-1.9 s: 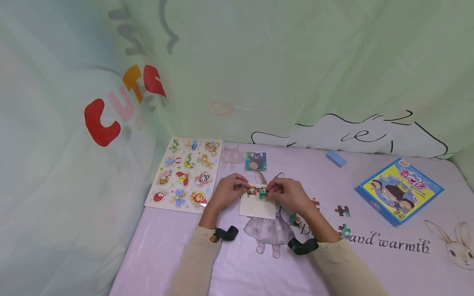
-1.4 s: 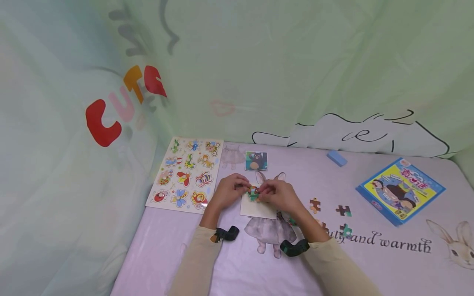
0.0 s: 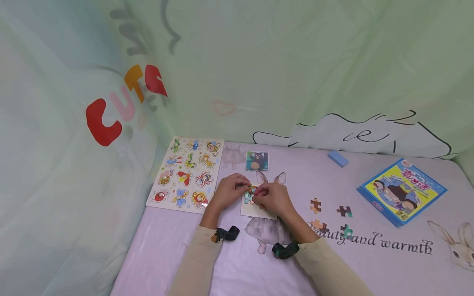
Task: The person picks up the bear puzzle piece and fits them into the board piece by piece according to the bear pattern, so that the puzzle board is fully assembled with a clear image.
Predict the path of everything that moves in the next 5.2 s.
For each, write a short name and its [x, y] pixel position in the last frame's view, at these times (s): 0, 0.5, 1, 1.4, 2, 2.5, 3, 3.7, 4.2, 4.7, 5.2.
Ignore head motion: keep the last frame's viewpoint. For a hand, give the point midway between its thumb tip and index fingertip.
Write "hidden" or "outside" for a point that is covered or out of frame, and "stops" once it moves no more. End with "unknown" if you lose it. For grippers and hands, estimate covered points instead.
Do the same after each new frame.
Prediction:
right hand: [265, 196] [266, 197] [266, 197] [266, 197] [266, 197] [265, 193] [264, 193] [264, 193] [274, 190] [302, 187] [318, 196]

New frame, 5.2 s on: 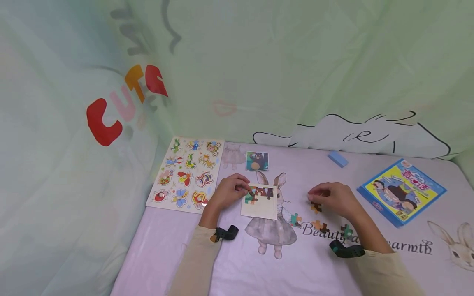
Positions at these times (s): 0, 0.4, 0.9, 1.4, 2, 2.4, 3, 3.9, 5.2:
brown and orange puzzle piece: [316, 206] [316, 206] [316, 206] [316, 206] [314, 204] [299, 203] [281, 201] [260, 201] [257, 200]
right hand: [318, 196] [324, 199] [324, 202] [325, 203] [322, 199] [308, 195] [291, 192] [275, 196] [273, 197]

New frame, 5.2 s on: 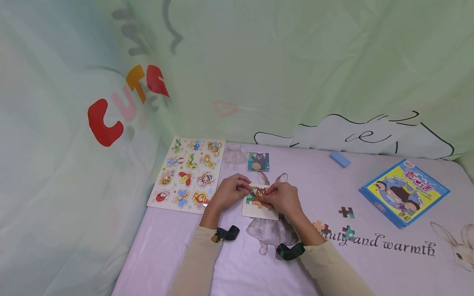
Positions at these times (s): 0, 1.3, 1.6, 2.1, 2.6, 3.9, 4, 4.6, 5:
left hand: [260, 191] [265, 193] [266, 193] [266, 193] [269, 198] stops
right hand: [274, 197] [277, 196] [277, 196] [277, 196] [275, 200] [285, 201] [291, 201] [327, 201] [344, 204]

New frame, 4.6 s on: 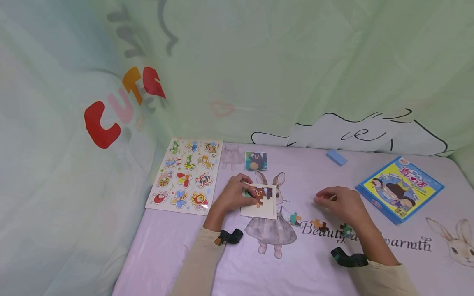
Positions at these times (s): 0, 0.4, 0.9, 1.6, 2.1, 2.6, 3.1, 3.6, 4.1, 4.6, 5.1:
dark brown and teal puzzle piece: [343, 210] [343, 210] [343, 209] [344, 209] [340, 208] [324, 203] [306, 198] [287, 199] [274, 199] [269, 199] [268, 199]
right hand: [325, 199] [341, 202] [349, 208] [350, 210] [347, 208] [330, 201] [317, 196] [303, 196] [292, 197] [285, 198] [283, 198]

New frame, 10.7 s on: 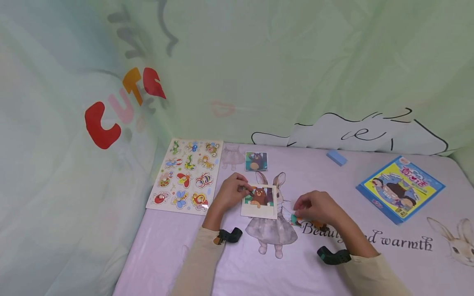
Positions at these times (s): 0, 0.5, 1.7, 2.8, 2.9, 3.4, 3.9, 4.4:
teal puzzle corner piece: [295, 219] [296, 219] [296, 219] [282, 209] [279, 207] [261, 205] [253, 205] [250, 206]
right hand: [304, 213] [306, 217] [307, 217] [294, 205] [291, 204] [274, 201] [266, 202] [263, 203]

